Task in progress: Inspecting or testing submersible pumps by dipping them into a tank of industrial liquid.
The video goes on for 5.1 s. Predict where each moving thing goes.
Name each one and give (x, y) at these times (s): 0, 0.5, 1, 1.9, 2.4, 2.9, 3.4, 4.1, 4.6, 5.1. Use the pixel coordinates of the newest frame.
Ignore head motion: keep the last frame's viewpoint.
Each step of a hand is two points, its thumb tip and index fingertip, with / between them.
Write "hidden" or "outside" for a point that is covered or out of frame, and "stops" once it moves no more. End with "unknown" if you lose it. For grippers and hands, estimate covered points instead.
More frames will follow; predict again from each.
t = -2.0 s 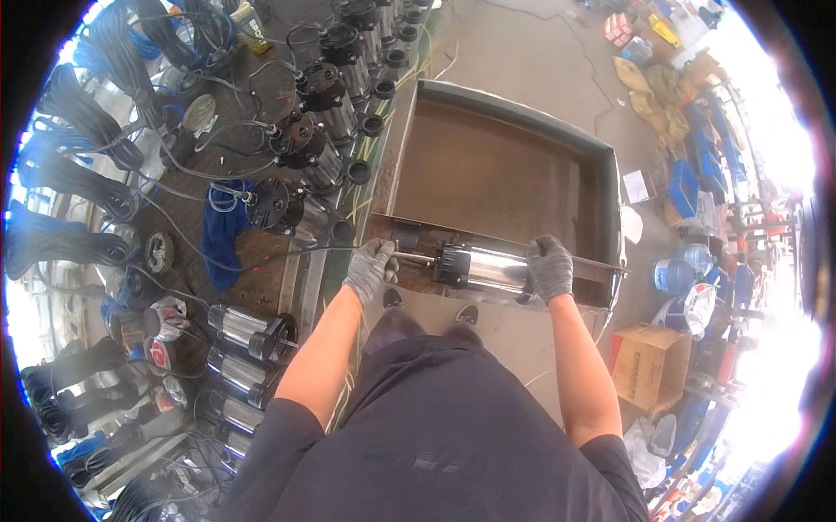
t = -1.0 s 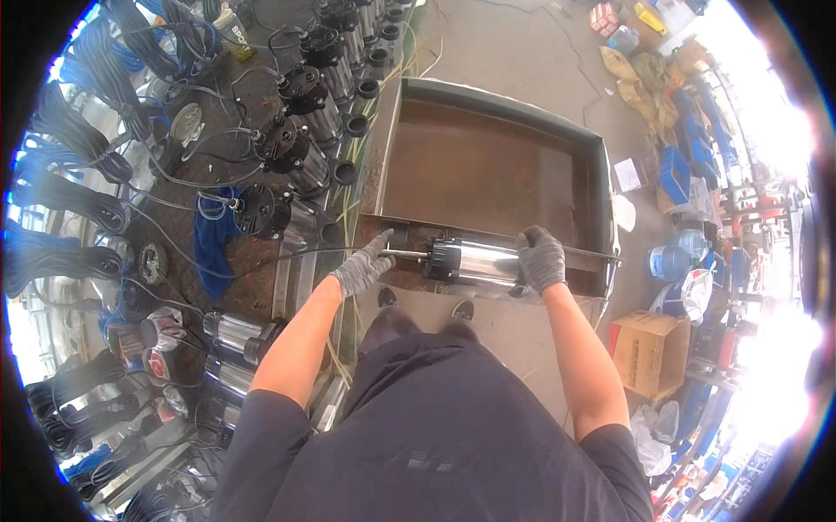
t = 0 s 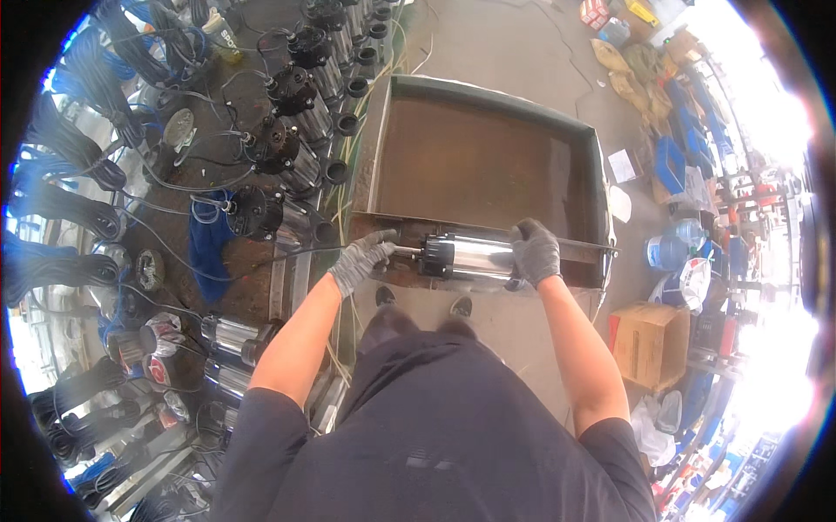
metal T-handle tube fitting: (405, 251) (401, 249) (398, 248) (395, 249) (380, 246) (370, 247) (370, 247) (390, 252) stops
metal air nozzle with hose: (607, 268) (607, 268) (607, 268) (607, 268) (607, 268) (600, 269) (518, 266) (362, 289) (356, 283) (356, 284)
left hand: (390, 252)/(392, 237) (387, 252)/(394, 242) (386, 252)/(387, 235) (387, 258)/(379, 236) (374, 261)/(369, 246) (354, 273)/(348, 264) (465, 273)/(452, 237) (351, 231)/(354, 242) (368, 232)/(368, 243) (370, 232)/(370, 242)
right hand: (514, 230)/(517, 233) (513, 229)/(516, 233) (513, 230)/(516, 233) (510, 232)/(514, 233) (504, 227)/(508, 230) (596, 284)/(599, 289) (499, 300)/(502, 290) (501, 238)/(506, 235) (503, 235)/(508, 236) (503, 231)/(509, 231)

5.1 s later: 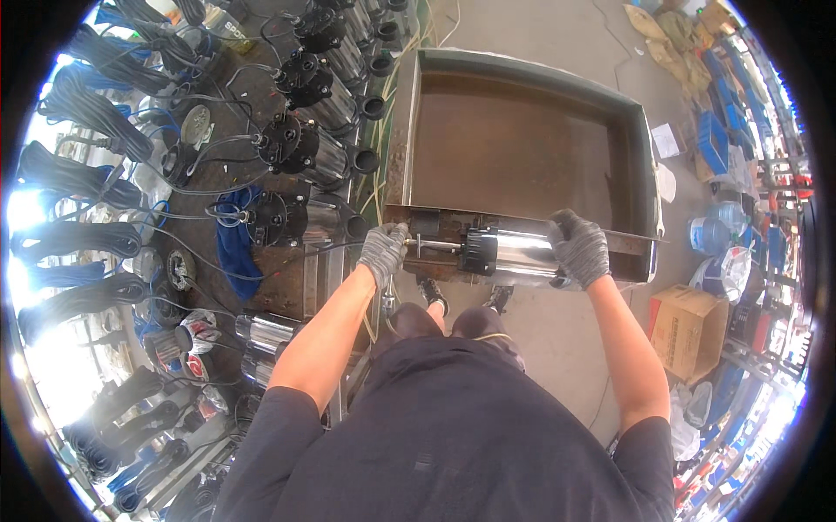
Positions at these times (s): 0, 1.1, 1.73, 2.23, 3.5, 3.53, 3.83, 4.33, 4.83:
steel and black submersible pump: (515, 253) (520, 253) (520, 253) (515, 254) (526, 174) (524, 175) (514, 175) stops
metal T-handle tube fitting: (432, 244) (429, 246) (429, 246) (429, 246) (468, 166) (468, 166) (461, 164) (470, 162) (472, 163)
brass-tipped T-handle fitting: (584, 267) (584, 267) (584, 267) hidden hidden hidden hidden (573, 183) (577, 182)
metal air nozzle with hose: (391, 283) (634, 262) (639, 258) (647, 260) stops
left hand: (405, 222)/(405, 233) (512, 248)/(515, 239) (382, 288)/(377, 280) (371, 253)/(363, 232) (454, 175)/(445, 190) (453, 176)/(444, 190) (451, 178)/(441, 192) (447, 178)/(433, 189) (441, 177)/(426, 188)
right hand: (549, 224)/(554, 223) (629, 295)/(634, 290) (637, 282)/(642, 279) (564, 251)/(568, 236) (560, 175)/(560, 167) (557, 174)/(557, 165) (548, 178)/(548, 162) (621, 203)/(623, 200) (619, 200)/(621, 207)

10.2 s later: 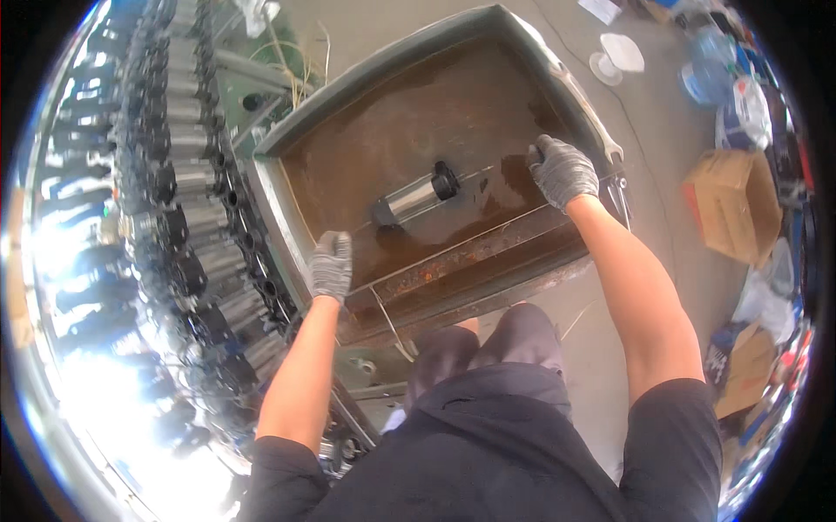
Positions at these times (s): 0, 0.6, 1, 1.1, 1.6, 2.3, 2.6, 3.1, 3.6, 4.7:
steel and black submersible pump: (415, 197) (443, 189) (435, 202) (434, 204) (434, 206) (434, 208) (433, 208) (431, 208) (403, 214) (410, 319)
metal T-handle tube fitting: (362, 224) hidden hidden hidden hidden hidden hidden hidden hidden (340, 348)
brass-tipped T-handle fitting: (475, 174) (486, 173) (482, 193) (478, 197) (479, 198) (481, 201) (480, 201) (477, 202) (466, 211) (498, 314)
left hand: (346, 234)/(342, 238) (445, 182)/(433, 195) (427, 206)/(418, 213) (425, 209)/(416, 216) (422, 215)/(414, 219) (424, 215)/(416, 220) (422, 215)/(413, 221) (418, 214)/(405, 216) (375, 224)/(369, 224) (475, 296)/(456, 295)

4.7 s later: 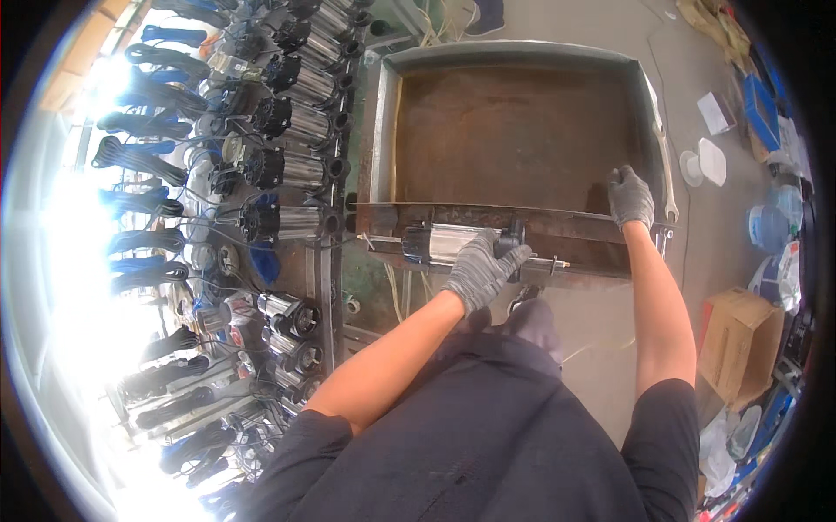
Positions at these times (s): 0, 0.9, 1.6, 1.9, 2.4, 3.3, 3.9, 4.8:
metal T-handle tube fitting: (381, 240) (393, 236) (403, 236) (408, 235) (404, 236) (399, 236) (406, 234) (381, 226)
brass-tipped T-handle fitting: (547, 264) hidden hidden hidden hidden (561, 262) (564, 263) hidden
left hand: (527, 251)/(505, 248) (382, 227)/(386, 238) (392, 241)/(394, 224) (397, 222)/(403, 231) (393, 235)/(396, 225) (388, 232)/(393, 228) (391, 231)/(396, 223) (365, 217)/(368, 217)
right hand: (617, 171)/(623, 176) (490, 226)/(500, 220) (499, 222)/(511, 223) stops

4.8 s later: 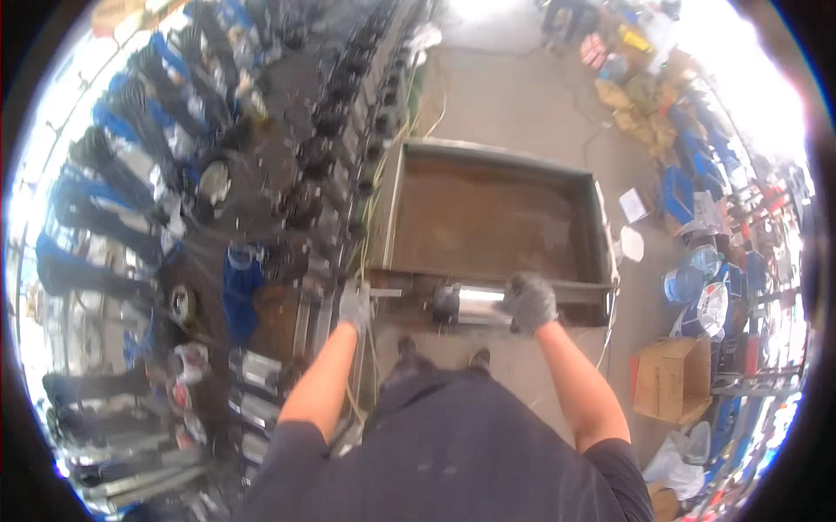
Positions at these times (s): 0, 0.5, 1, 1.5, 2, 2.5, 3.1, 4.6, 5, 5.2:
steel and black submersible pump: (475, 307) (478, 305) (485, 305) (485, 307) (482, 306) (482, 306) (482, 306) (498, 307) (593, 301) (595, 303)
metal T-handle tube fitting: (384, 292) (385, 274) stops
brass-tipped T-handle fitting: hidden hidden (537, 315) (537, 315) (548, 307) (537, 315) (531, 313) (565, 301) hidden hidden
left hand: (367, 282)/(367, 283) (370, 280)/(370, 280) (440, 326)/(437, 294) (448, 326)/(438, 296) (367, 308)/(347, 293) (372, 316)/(366, 321) (411, 331)/(402, 331) (398, 309)/(398, 317) (487, 323)/(474, 324) (505, 311)/(497, 317)
right hand: (508, 289)/(512, 288) (510, 284)/(513, 282) (543, 314)/(547, 309) (534, 321)/(541, 322) (547, 306)/(545, 310) (547, 318)/(535, 300) (537, 314)/(535, 322) (573, 310)/(574, 301) (602, 323)/(603, 318) (607, 324)/(610, 320)

